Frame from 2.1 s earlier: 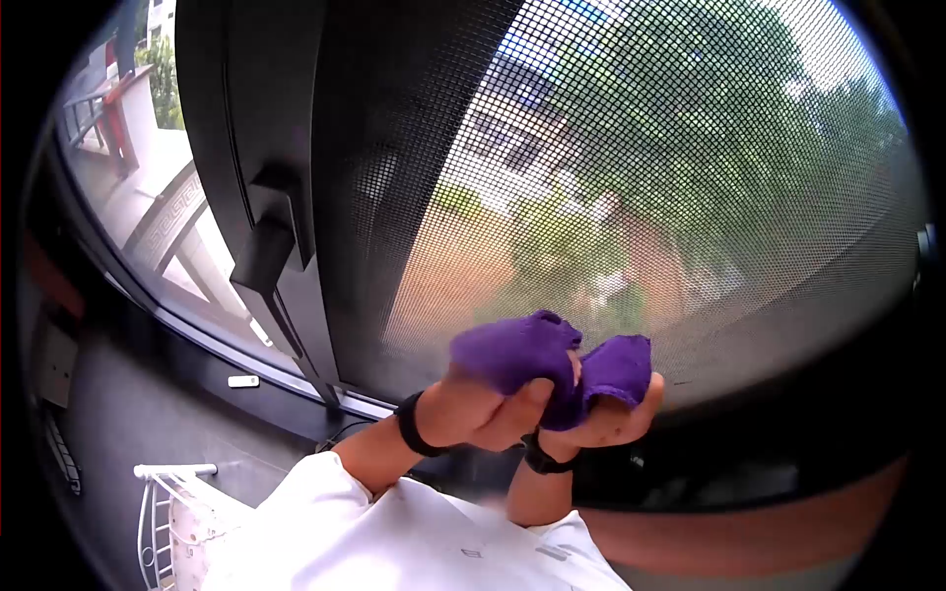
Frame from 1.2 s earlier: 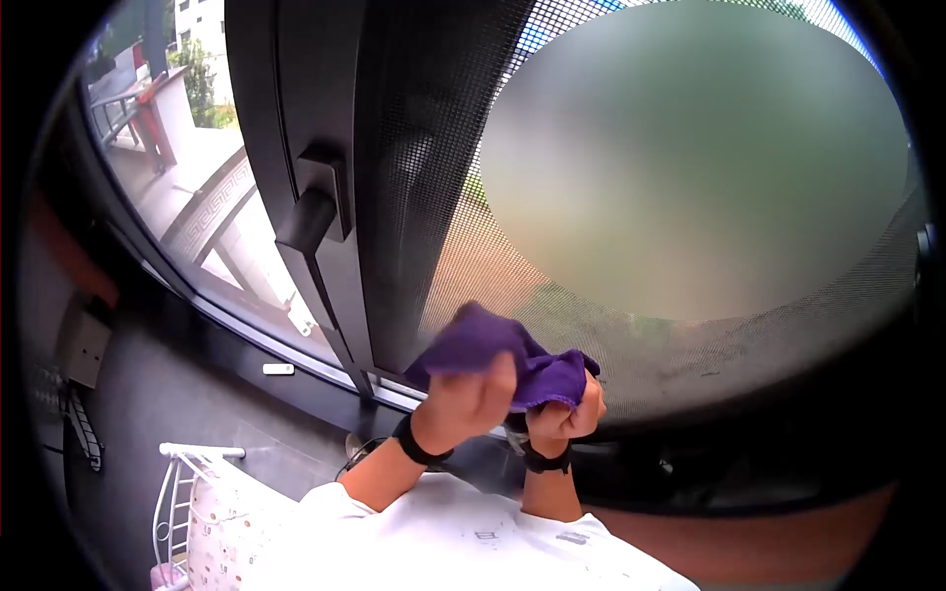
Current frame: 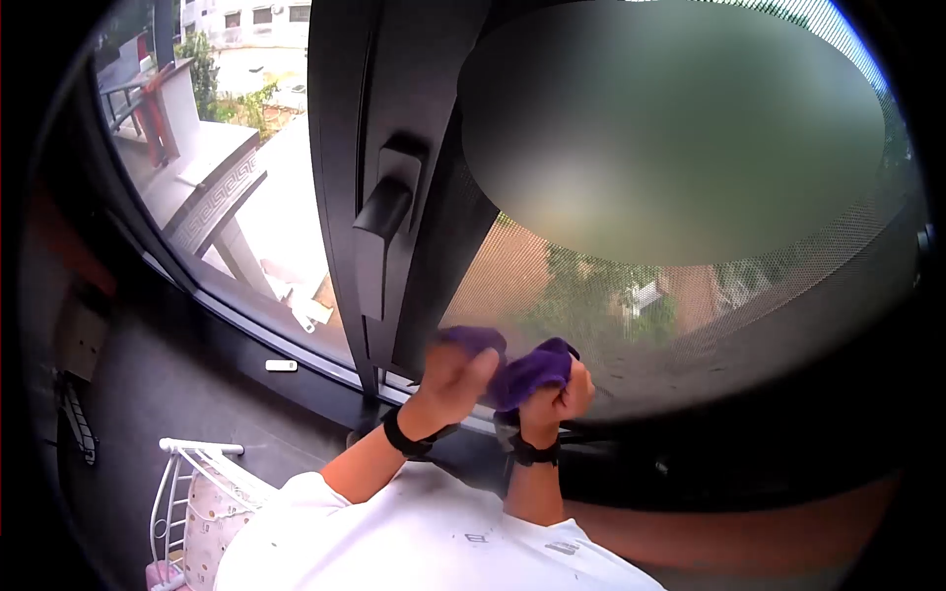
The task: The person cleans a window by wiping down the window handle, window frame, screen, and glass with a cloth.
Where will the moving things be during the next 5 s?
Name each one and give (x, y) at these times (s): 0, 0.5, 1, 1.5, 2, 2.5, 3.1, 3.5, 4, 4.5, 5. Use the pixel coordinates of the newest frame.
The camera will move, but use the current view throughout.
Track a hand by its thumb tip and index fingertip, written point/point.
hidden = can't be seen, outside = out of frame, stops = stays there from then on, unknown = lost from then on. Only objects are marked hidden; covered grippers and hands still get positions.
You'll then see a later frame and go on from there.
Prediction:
purple cloth: (513, 369) (490, 361) (504, 365) (559, 378) (655, 443) (643, 464) (519, 395) (590, 405) (504, 361) (464, 362) (413, 361)
left hand: (488, 353)/(493, 358) (446, 338)/(441, 320) (444, 309)/(469, 337) (510, 322)/(538, 357) (664, 423)/(663, 421) (665, 441)/(655, 433) (517, 352)/(533, 359) (591, 376)/(591, 385) (502, 355)/(499, 366) (467, 369)/(469, 375) (407, 353)/(401, 364)
right hand: (546, 363)/(550, 355) (534, 356)/(540, 347) (547, 372)/(553, 363) (632, 435)/(624, 419) (685, 480)/(683, 462) (671, 487)/(671, 467) (542, 455)/(544, 446) (601, 452)/(598, 442) (578, 389)/(569, 384) (504, 362)/(491, 360) (448, 346)/(441, 363)

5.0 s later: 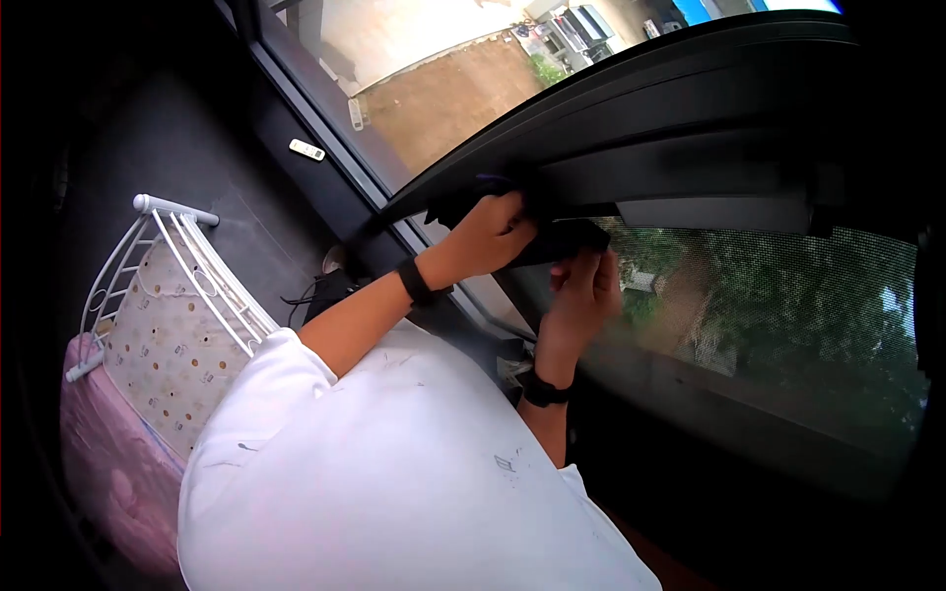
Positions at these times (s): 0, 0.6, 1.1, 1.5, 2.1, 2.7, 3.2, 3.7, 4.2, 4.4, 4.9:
purple cloth: (540, 233) (672, 333) (604, 308) (555, 216) (597, 222) (697, 189) (591, 221) (599, 295) (628, 370) (632, 385) (628, 404)
left hand: (535, 220)/(517, 226) (655, 278)/(656, 306) (580, 220)/(585, 263) (460, 116)/(501, 136) (577, 116)/(622, 153) (703, 127)/(698, 146) (623, 147)/(628, 126) (585, 249)/(605, 240) (631, 348)/(636, 326) (635, 368)/(644, 348) (646, 407)/(650, 398)
right hand: (595, 246)/(576, 258) (727, 393)/(716, 381) (663, 353)/(657, 339) (644, 267)/(638, 242) (622, 279)/(643, 251) (752, 267)/(765, 241) (620, 265)/(628, 243) (631, 317)/(621, 302) (635, 396)/(631, 391) (634, 410)/(633, 405) (617, 418)/(620, 415)

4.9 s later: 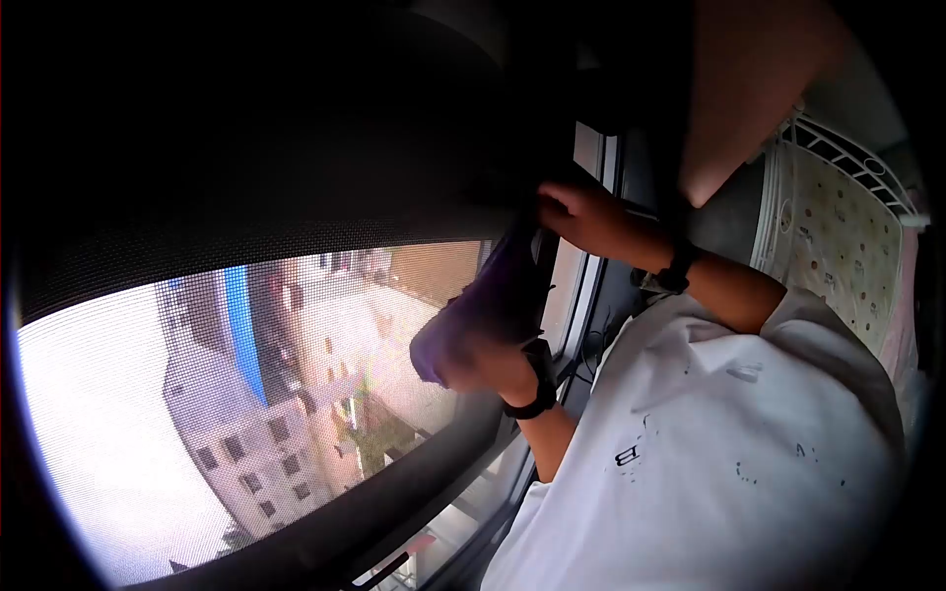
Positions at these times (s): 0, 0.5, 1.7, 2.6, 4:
purple cloth: (492, 298) (474, 307) (483, 292) (499, 312) (561, 323)
left hand: (464, 326)/(453, 317) (436, 351)/(437, 328) (458, 300)/(457, 284) (465, 315)/(466, 302) (582, 324)/(572, 321)
right hand: (535, 209)/(531, 189) (501, 209)/(503, 230) (523, 273)/(545, 299) (537, 354)/(555, 338) (539, 309)/(560, 323)

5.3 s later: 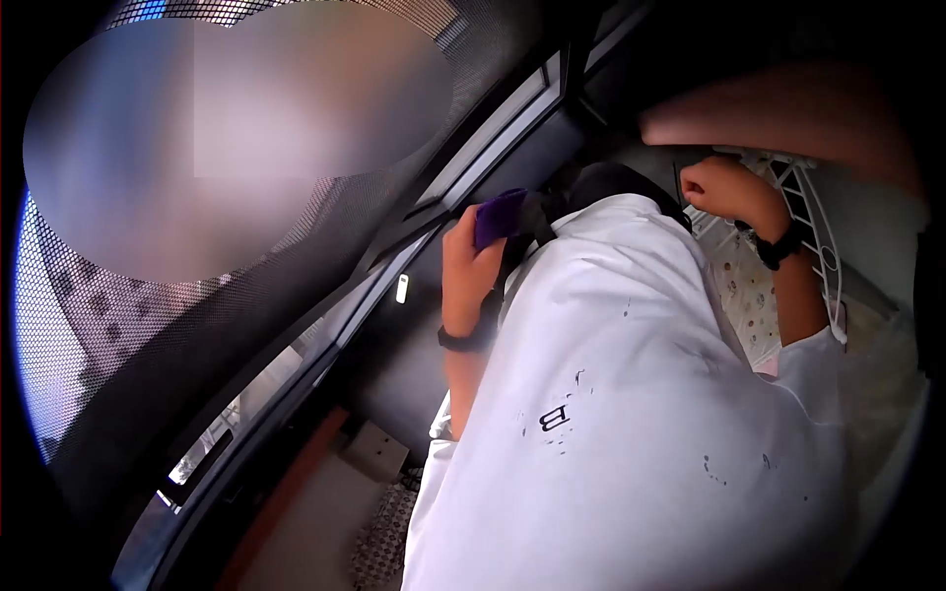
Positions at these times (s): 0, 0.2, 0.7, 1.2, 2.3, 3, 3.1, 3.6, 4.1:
purple cloth: (506, 216) (534, 208) (539, 187) (565, 190) (640, 104) (533, 239) (439, 303) hidden hidden
left hand: (502, 229)/(497, 211) (532, 220)/(529, 203) (540, 201)/(538, 181) (569, 204)/(566, 178) (604, 172)/(598, 151) (482, 358)/(445, 284) (424, 392)/(401, 319) unknown
right hand: (694, 198)/(697, 195) (712, 285)/(699, 272) (764, 201)/(758, 193) (631, 143)/(598, 130) (688, 78)/(670, 54) (617, 98)/(658, 4) (510, 151)/outside unknown

